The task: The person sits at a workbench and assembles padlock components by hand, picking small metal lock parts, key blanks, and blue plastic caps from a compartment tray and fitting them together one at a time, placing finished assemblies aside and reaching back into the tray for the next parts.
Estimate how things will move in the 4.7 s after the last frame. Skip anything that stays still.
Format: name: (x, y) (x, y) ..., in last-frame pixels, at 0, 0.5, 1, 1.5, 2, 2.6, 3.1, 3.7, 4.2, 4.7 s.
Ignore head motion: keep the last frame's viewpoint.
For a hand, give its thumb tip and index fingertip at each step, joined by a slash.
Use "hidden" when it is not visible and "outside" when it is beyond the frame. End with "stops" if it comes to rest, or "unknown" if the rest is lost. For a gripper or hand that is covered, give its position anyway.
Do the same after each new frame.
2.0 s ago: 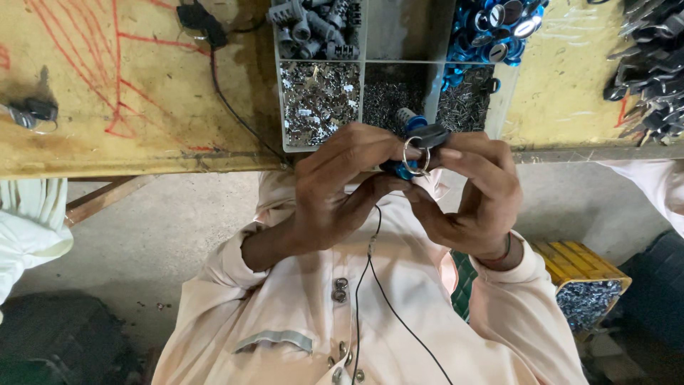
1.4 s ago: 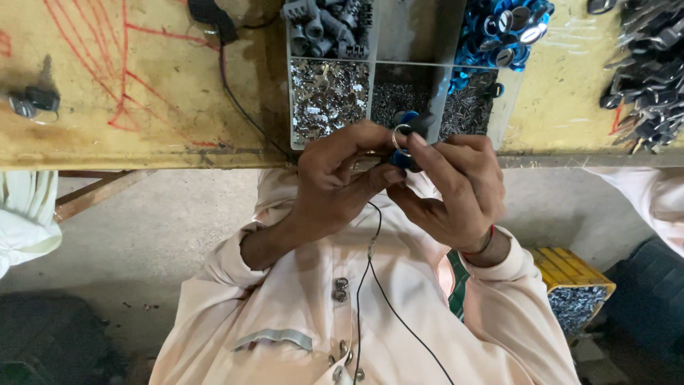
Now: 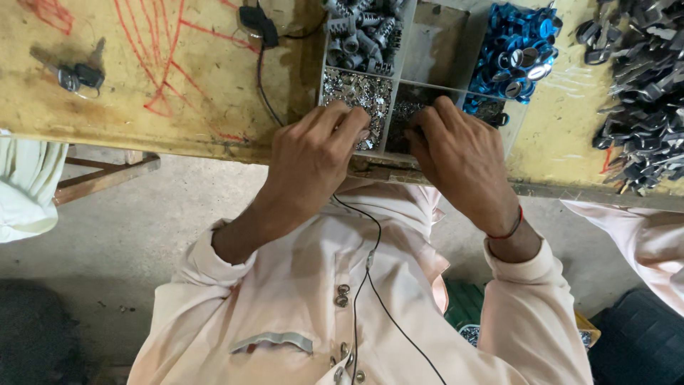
small silver lock plate: hidden hidden (371, 139) (417, 166) (413, 165) (408, 156) (423, 180) (408, 181) (394, 196) (391, 182)
left hand: (359, 133)/(359, 127) (349, 138)/(352, 129) (369, 149)/(367, 134) (408, 167)/(418, 152) (404, 166)/(410, 150) (403, 157)/(405, 149) (416, 180)/(415, 171) (406, 186)/(410, 176) (386, 199)/(393, 191) (380, 184)/(386, 176)
right hand: (410, 137)/(423, 130) (420, 137)/(425, 129) (424, 143)/(421, 140) (431, 167)/(422, 166) (423, 171)/(436, 167) (463, 152)/(473, 148) (424, 193)/(436, 185) (419, 189)/(419, 185) (406, 102)/(410, 94) (413, 144)/(426, 138)

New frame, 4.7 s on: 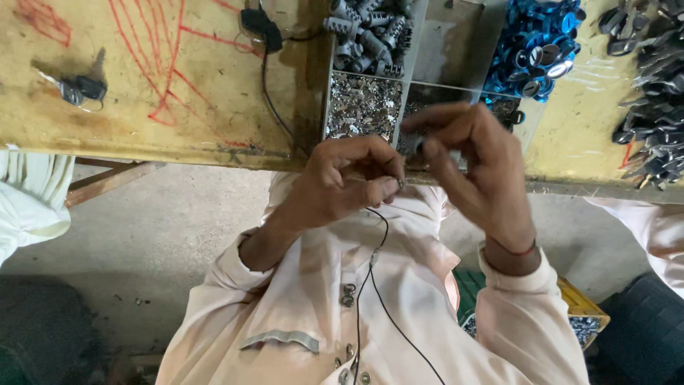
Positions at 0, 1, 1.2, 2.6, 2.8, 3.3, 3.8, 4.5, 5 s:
grey lock cylinder: (438, 153) (434, 168) (425, 169) (422, 182) (420, 182) (417, 183) (411, 178) (424, 199) (416, 179)
small silver lock plate: (401, 184) (403, 172) (411, 163) (408, 171) (408, 170) (406, 170) hidden hidden hidden
left hand: (390, 186)/(396, 177) (403, 175)/(388, 174) (409, 173)/(396, 171) (405, 186)/(393, 181) (402, 183)/(396, 178) (402, 187)/(394, 182) (400, 184)/(395, 173) (425, 210)/(430, 193) (416, 191)/(418, 173)
right hand: (425, 145)/(438, 139) (428, 182)/(417, 158) (423, 175)/(423, 151) (418, 177)/(427, 167) (415, 180)/(424, 164) (417, 181)/(422, 169) (418, 181)/(420, 167) (482, 131)/(486, 134) (490, 130)/(496, 123)

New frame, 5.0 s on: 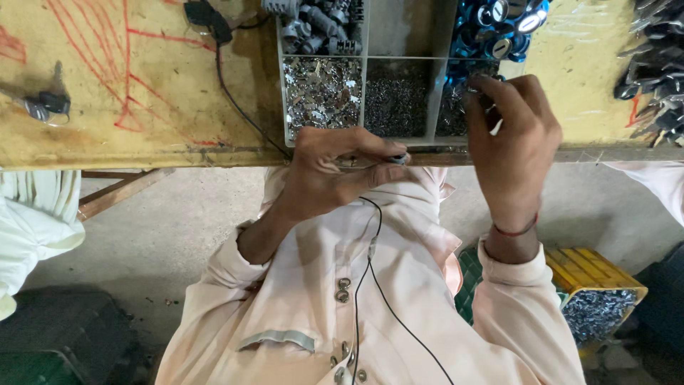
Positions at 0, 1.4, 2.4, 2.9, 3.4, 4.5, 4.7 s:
grey lock cylinder: (395, 159) (407, 159) (412, 187) (417, 173) (401, 144) (406, 156) (410, 174)
blue lock cap: hidden (480, 121) (421, 188) (426, 173) (412, 146) (413, 157) (422, 174)
pair of black keys on a ring: hidden hidden hidden hidden hidden (435, 157) (440, 173)
left hand: (397, 173)/(397, 153) (393, 174)/(402, 168) (407, 205)/(417, 194) (427, 183)/(436, 157) (410, 152)/(416, 130) (404, 164)/(410, 142) (417, 183)/(417, 163)
right hand: (477, 99)/(482, 90) (494, 125)/(491, 114) (436, 188)/(442, 146) (524, 106)/(531, 80) (589, 59)/(621, 26) (453, 153)/(440, 126) (453, 172)/(440, 133)

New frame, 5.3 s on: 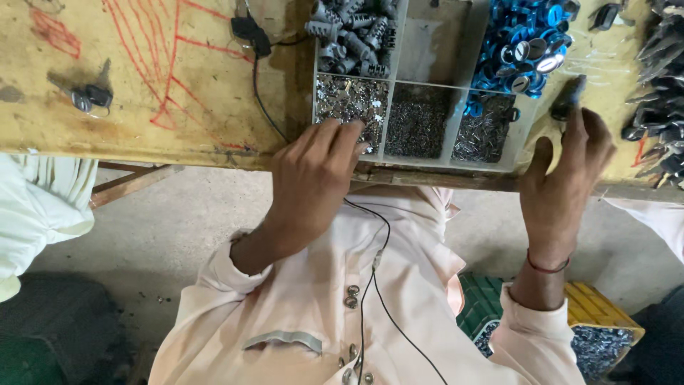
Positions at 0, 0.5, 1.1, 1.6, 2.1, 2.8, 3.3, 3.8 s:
left hand: (369, 149)/(364, 132) (360, 136)/(351, 131) (367, 145)/(375, 126) (409, 162)/(412, 146) (405, 161)/(414, 142) (409, 163)/(408, 158) (410, 162)/(409, 157) (419, 168)/(417, 155)
right hand: (556, 138)/(575, 105) (410, 145)/(419, 138) (423, 142)/(431, 134) (430, 154)/(433, 148) (433, 156)/(442, 153) (496, 144)/(502, 143) (500, 139)/(503, 136) (433, 165)/(445, 163)

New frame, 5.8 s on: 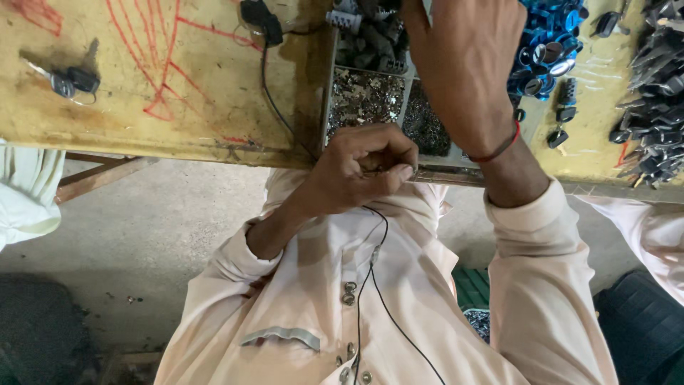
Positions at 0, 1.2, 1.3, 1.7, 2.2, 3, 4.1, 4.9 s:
blue lock cap: hidden hidden hidden hidden hidden (508, 115) hidden (427, 157)
left hand: (405, 169)/(405, 165) (413, 173)/(401, 170) (412, 174)/(399, 172) (417, 169)/(407, 160) (422, 166)/(428, 149) (424, 171)/(429, 162) (426, 193)/(443, 170) (422, 164)/(431, 138)
right hand: outside (436, 167)/(435, 152) (438, 167)/(432, 151) (437, 163)/(434, 144) (489, 121)/(499, 120) (513, 124)/(526, 119) (442, 182)/(449, 153) (543, 140)/(569, 132)

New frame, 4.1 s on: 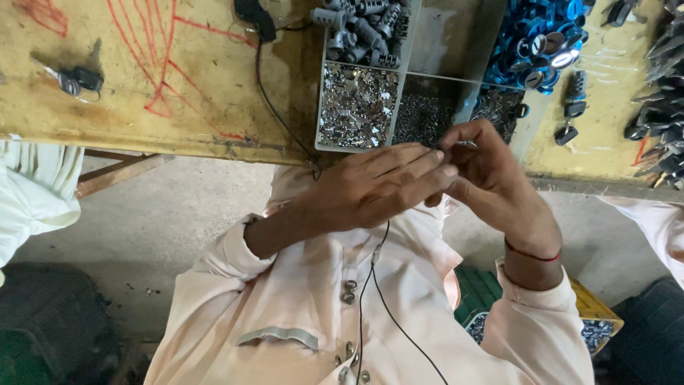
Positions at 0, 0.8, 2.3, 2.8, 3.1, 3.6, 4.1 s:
left hand: (426, 191)/(442, 167) (422, 161)/(428, 134) (393, 166)/(388, 154) (372, 127)/(361, 119) (369, 125)/(361, 122) (369, 133)/(366, 124) (407, 147)/(415, 134)
right hand: (444, 180)/(452, 150) (556, 137)/(585, 128) (495, 121)/(541, 69) (420, 135)/(431, 125) (420, 134)/(430, 124) (431, 126)/(437, 115) (437, 147)/(432, 148)

